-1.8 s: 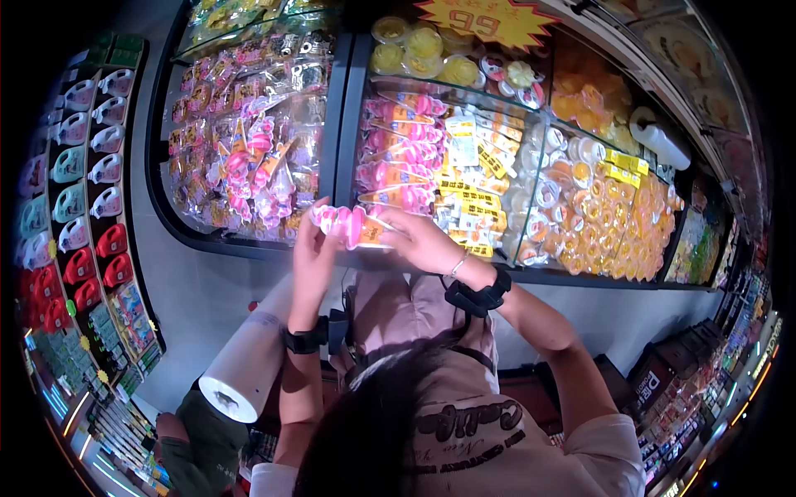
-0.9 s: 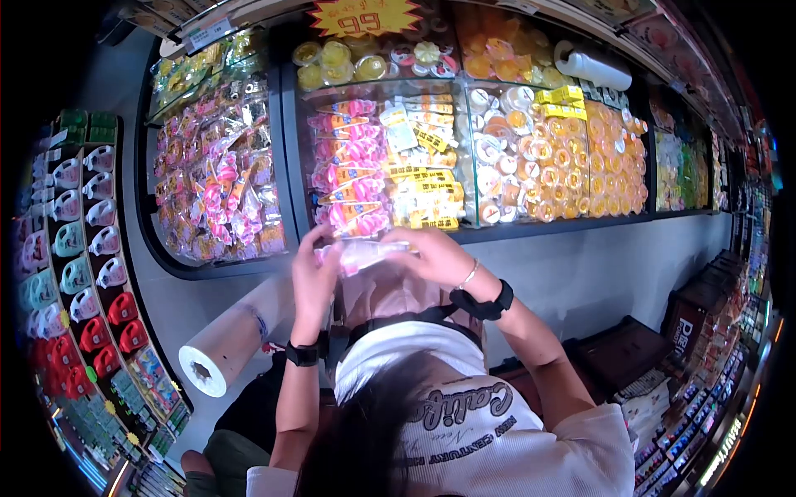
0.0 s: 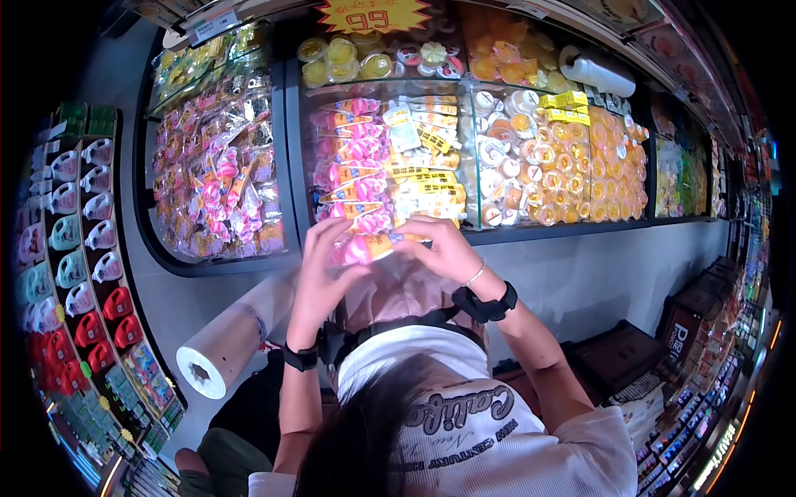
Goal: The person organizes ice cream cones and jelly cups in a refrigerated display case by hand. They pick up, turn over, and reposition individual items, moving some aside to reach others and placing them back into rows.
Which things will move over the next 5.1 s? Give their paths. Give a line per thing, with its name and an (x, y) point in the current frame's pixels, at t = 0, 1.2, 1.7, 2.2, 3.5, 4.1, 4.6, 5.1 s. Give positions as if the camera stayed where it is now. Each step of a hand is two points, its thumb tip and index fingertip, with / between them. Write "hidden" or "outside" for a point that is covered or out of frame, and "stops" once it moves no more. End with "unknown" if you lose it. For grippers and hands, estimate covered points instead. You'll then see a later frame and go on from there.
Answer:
pink ice-cream-cone-shaped jelly pack: (364, 248) (360, 214) (350, 157) (351, 145) (348, 171) (339, 178) stops
pink ice-cream-cone-shaped jelly pack: (236, 191) (236, 191) (236, 191) (236, 191) (236, 191) (236, 191) (240, 191) (331, 182)
left hand: (365, 260)/(348, 222) (339, 228)/(329, 209) (334, 150)/(329, 141) (349, 154)/(340, 140) (353, 173)/(329, 154) (251, 188)/(230, 187) (248, 193)/(233, 191) (314, 196)/(317, 192)
right hand: (397, 247)/(395, 234) (393, 211)/(390, 207) (363, 154)/(363, 155) (361, 133)/(359, 135) (362, 159)/(362, 147) (370, 144)/(373, 137) (364, 156)/(361, 150) (336, 176)/(333, 170)

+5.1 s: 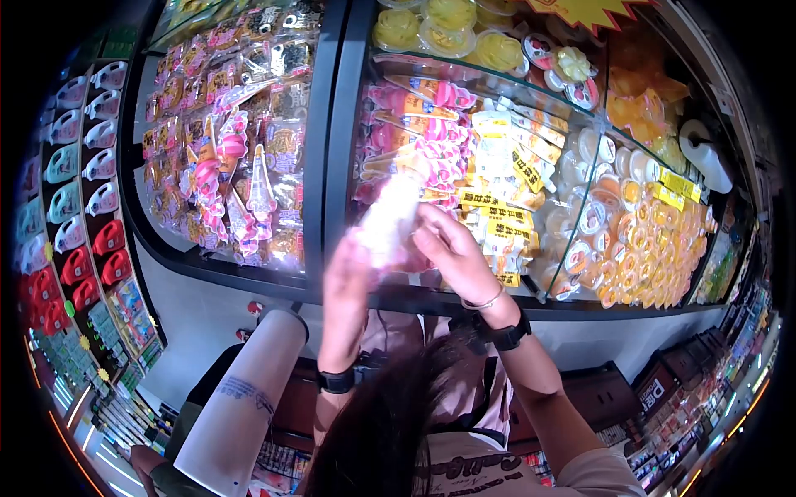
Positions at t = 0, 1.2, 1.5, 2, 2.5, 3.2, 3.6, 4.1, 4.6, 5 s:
pink ice-cream-cone-shaped jelly pack: (389, 217) (456, 244) (441, 243) (448, 234) (432, 218) (429, 236) (447, 200) (412, 139) (407, 145) (409, 147)
left hand: (362, 248)/(365, 229) (441, 287)/(424, 238) (428, 256)/(428, 237) (448, 262)/(435, 216) (430, 243)/(415, 225) (421, 214)/(414, 200) (431, 212)/(422, 195) (400, 137)/(378, 116) (406, 165)/(402, 132) (427, 174)/(403, 139)
right hand: (410, 233)/(401, 211) (485, 213)/(465, 227) (498, 218)/(475, 222) (465, 225)/(456, 229) (440, 238)/(430, 222) (452, 241)/(443, 221) (447, 212)/(460, 183) (438, 152)/(440, 149) (424, 147)/(428, 140) (435, 148)/(438, 142)

